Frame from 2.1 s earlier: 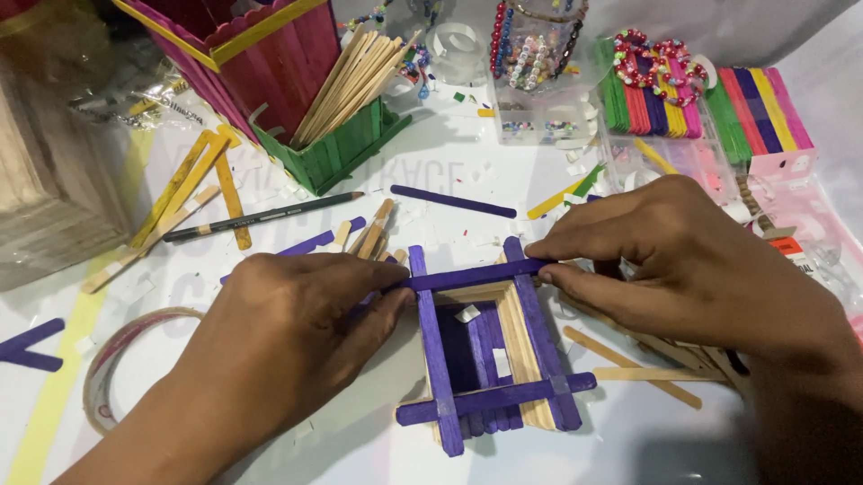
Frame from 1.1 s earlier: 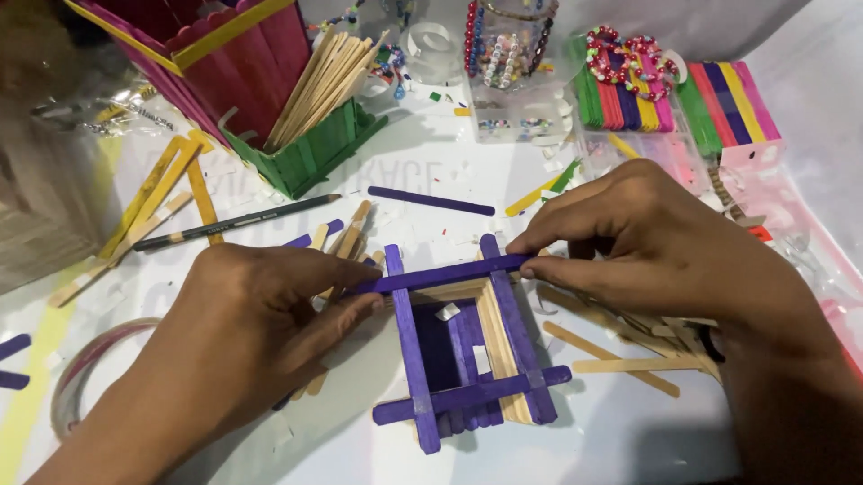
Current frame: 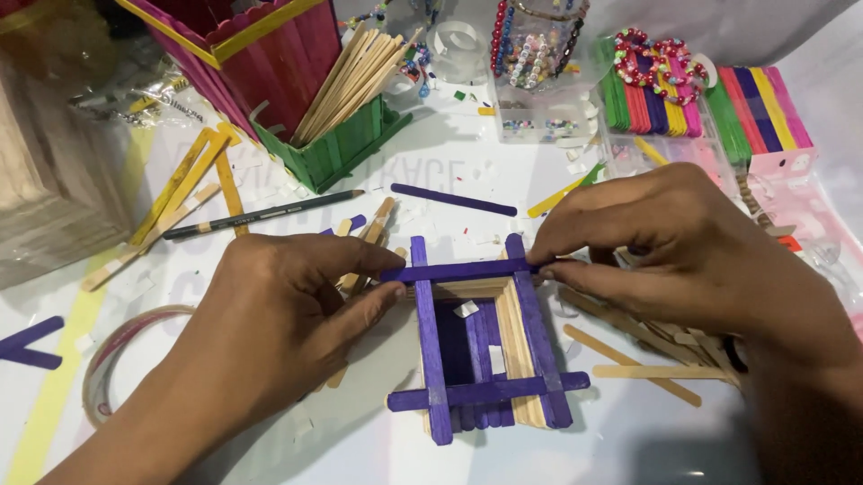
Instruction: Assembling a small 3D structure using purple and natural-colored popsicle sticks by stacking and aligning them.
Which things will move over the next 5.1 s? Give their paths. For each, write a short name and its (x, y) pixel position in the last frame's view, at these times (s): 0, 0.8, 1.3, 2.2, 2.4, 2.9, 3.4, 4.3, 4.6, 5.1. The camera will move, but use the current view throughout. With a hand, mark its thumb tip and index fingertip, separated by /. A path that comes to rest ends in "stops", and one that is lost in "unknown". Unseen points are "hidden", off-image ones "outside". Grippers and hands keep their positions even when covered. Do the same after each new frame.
purple popsicle stick: (453, 199) (453, 199) (453, 199) (453, 199) (453, 199) (453, 199) (453, 199) (496, 271) (490, 283) (517, 403)
left hand: (396, 290)/(402, 278) (391, 300)/(416, 277) (389, 300)/(427, 272) (402, 289)/(405, 285) (401, 310)/(397, 276) (182, 146)/(190, 138) (203, 121)/(192, 131) (403, 311)/(417, 262) (405, 330)/(401, 296) (418, 455)/(417, 422)
right hand: (551, 271)/(531, 259) (552, 283)/(519, 267) (547, 270)/(517, 254) (535, 284)/(534, 271) (543, 294)/(527, 265) (566, 290)/(581, 291) (586, 171)/(579, 159) (589, 281)/(592, 266) (583, 298)/(570, 272) (609, 410)/(606, 380)

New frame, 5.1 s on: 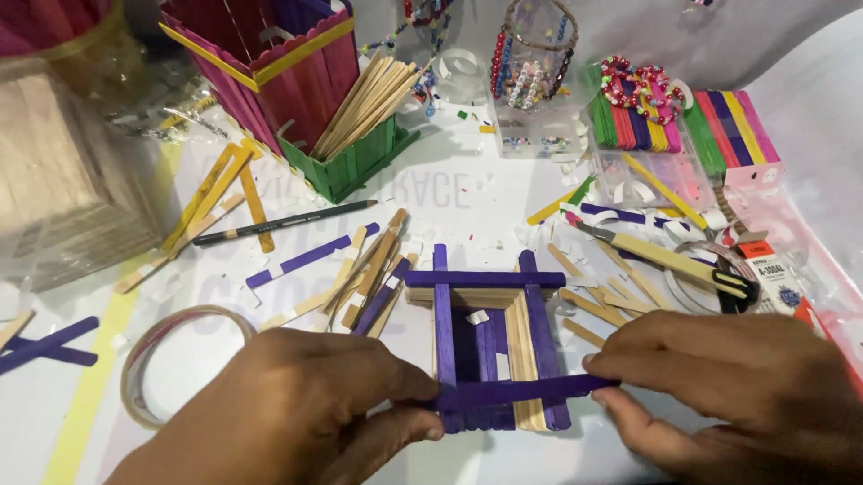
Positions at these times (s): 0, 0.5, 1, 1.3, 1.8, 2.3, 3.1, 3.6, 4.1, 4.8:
purple popsicle stick: (519, 391) (497, 392) (497, 392) (495, 393) (490, 393) (497, 396) (451, 394) (496, 389) (486, 390) (494, 391)
left hand: (436, 428)/(434, 402) (433, 414)/(431, 398) (426, 407)/(428, 396) (430, 408)/(428, 403) (416, 427)/(418, 395) (412, 409)/(382, 423) (408, 419)/(388, 416) (382, 404)/(398, 381) (419, 412)/(420, 398) (411, 407)/(373, 426)
right hand: (601, 392)/(598, 364) (571, 407)/(567, 391) (577, 404)/(570, 389) (576, 415)/(569, 391) (573, 410)/(569, 379) (567, 416)/(560, 386) (474, 408)/(460, 397) (638, 346)/(622, 329) (579, 399)/(567, 378) (569, 397)/(563, 391)

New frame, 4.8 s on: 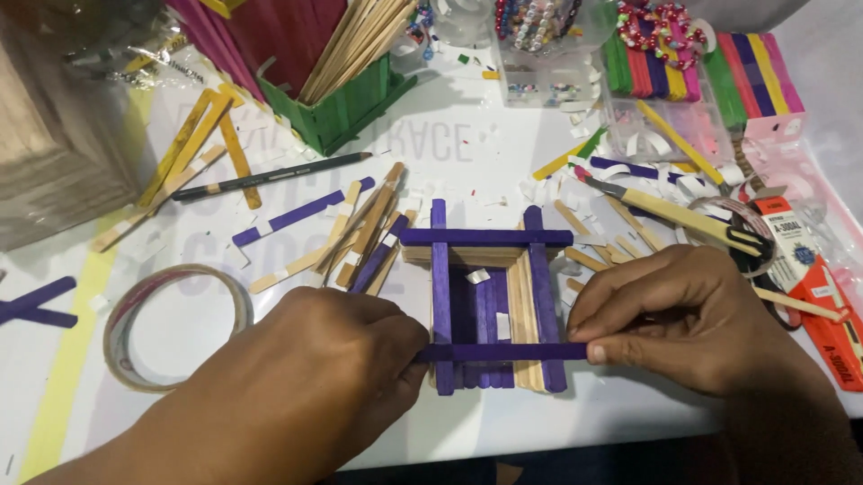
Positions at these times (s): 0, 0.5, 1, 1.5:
purple popsicle stick: (485, 237) (485, 237) (485, 237) (438, 149)
purple popsicle stick: (502, 352) (494, 353) (508, 348) (561, 182)
purple and natural popsicle stick box: (491, 306) (491, 306) (491, 306) (502, 201)
left hand: (415, 368)/(376, 388) (423, 377)/(382, 391) (369, 332)/(350, 276) (425, 235)/(404, 227)
right hand: (582, 357)/(576, 351) (550, 388)/(538, 349) (576, 416)/(607, 329) (591, 189)/(574, 181)

